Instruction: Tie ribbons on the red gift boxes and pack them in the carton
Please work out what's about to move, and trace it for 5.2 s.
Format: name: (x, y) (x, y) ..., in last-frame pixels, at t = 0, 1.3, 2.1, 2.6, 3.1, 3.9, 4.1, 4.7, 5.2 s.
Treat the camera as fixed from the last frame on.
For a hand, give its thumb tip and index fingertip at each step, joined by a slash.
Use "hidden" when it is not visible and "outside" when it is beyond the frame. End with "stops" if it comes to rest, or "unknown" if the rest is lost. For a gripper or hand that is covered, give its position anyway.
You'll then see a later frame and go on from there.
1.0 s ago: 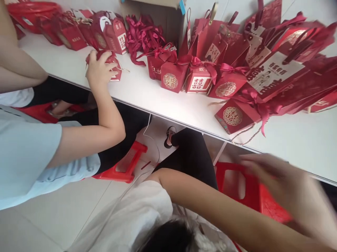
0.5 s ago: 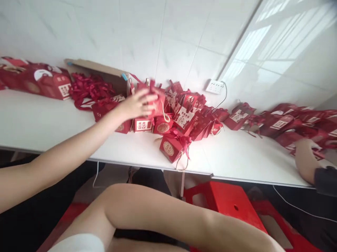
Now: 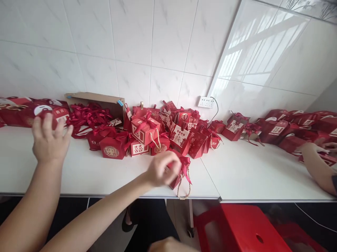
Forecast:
red gift box with ribbon bow and gold rope handle: (180, 173) (165, 174) (164, 179) (163, 178) (164, 178) (166, 178) (165, 178) stops
left hand: (157, 145)/(157, 140) (156, 161)/(155, 164) (165, 168)/(165, 170) (151, 158)/(148, 162) (153, 161)/(145, 173) (157, 173)/(152, 174) (158, 177)/(155, 175) (160, 181)/(157, 197) (162, 169)/(163, 169)
right hand: (172, 245)/(167, 249) (175, 156)/(180, 167) (177, 176)/(183, 188) (172, 162)/(181, 172) (176, 161)/(183, 173) (189, 175)/(186, 178) (161, 191)/(166, 166) (162, 186)/(165, 163) (165, 190)/(158, 186)

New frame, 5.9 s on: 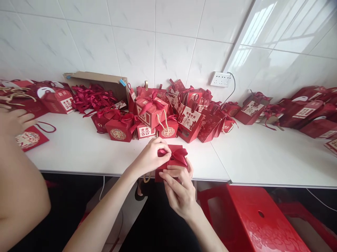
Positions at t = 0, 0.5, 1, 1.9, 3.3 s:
red gift box with ribbon bow and gold rope handle: (171, 161) (171, 164) (172, 163) (171, 163) (197, 148)
left hand: (168, 154)/(170, 157) (170, 155)/(171, 157) (170, 154)/(171, 157) (162, 147)/(150, 156) (157, 152)/(156, 157)
right hand: (168, 180)/(159, 174) (193, 158)/(191, 172) (195, 163)/(201, 178) (181, 143)/(190, 156) (214, 149)/(196, 144)

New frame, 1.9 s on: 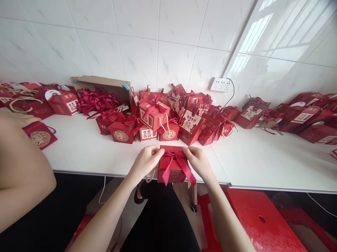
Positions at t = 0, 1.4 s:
red gift box with ribbon bow and gold rope handle: (173, 165) (197, 150)
left hand: (164, 148)/(152, 157) (158, 154)/(158, 159)
right hand: (182, 145)/(191, 158) (213, 151)/(197, 147)

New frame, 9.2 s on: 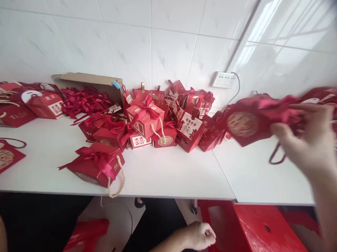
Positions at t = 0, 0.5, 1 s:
red gift box with thin bow and dark red cord: (255, 120) (159, 181) (160, 182)
left hand: (215, 244)/(216, 243) outside (144, 196)/(136, 181)
right hand: (269, 124)/(293, 106) (161, 195)/(172, 170) (190, 178)/(184, 177)

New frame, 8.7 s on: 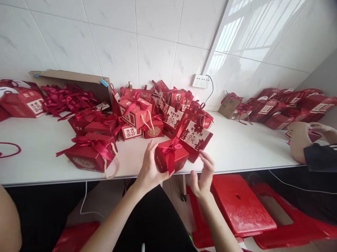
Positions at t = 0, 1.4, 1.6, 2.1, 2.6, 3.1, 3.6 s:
red gift box with wide satin bow: (171, 156) (157, 161) (156, 165) (156, 165) (155, 164) (157, 162) (154, 160)
left hand: (172, 168)/(158, 143) (158, 151)/(159, 143) (157, 152)/(157, 150) (157, 156)/(156, 155) (157, 157)/(158, 159) (157, 154)/(157, 156) (156, 151)/(156, 153)
right hand: (193, 167)/(201, 154) (164, 173)/(164, 188) (164, 181)/(163, 196) (135, 187)/(124, 209) (135, 177)/(124, 202) (133, 178)/(135, 202) (139, 185)/(145, 201)

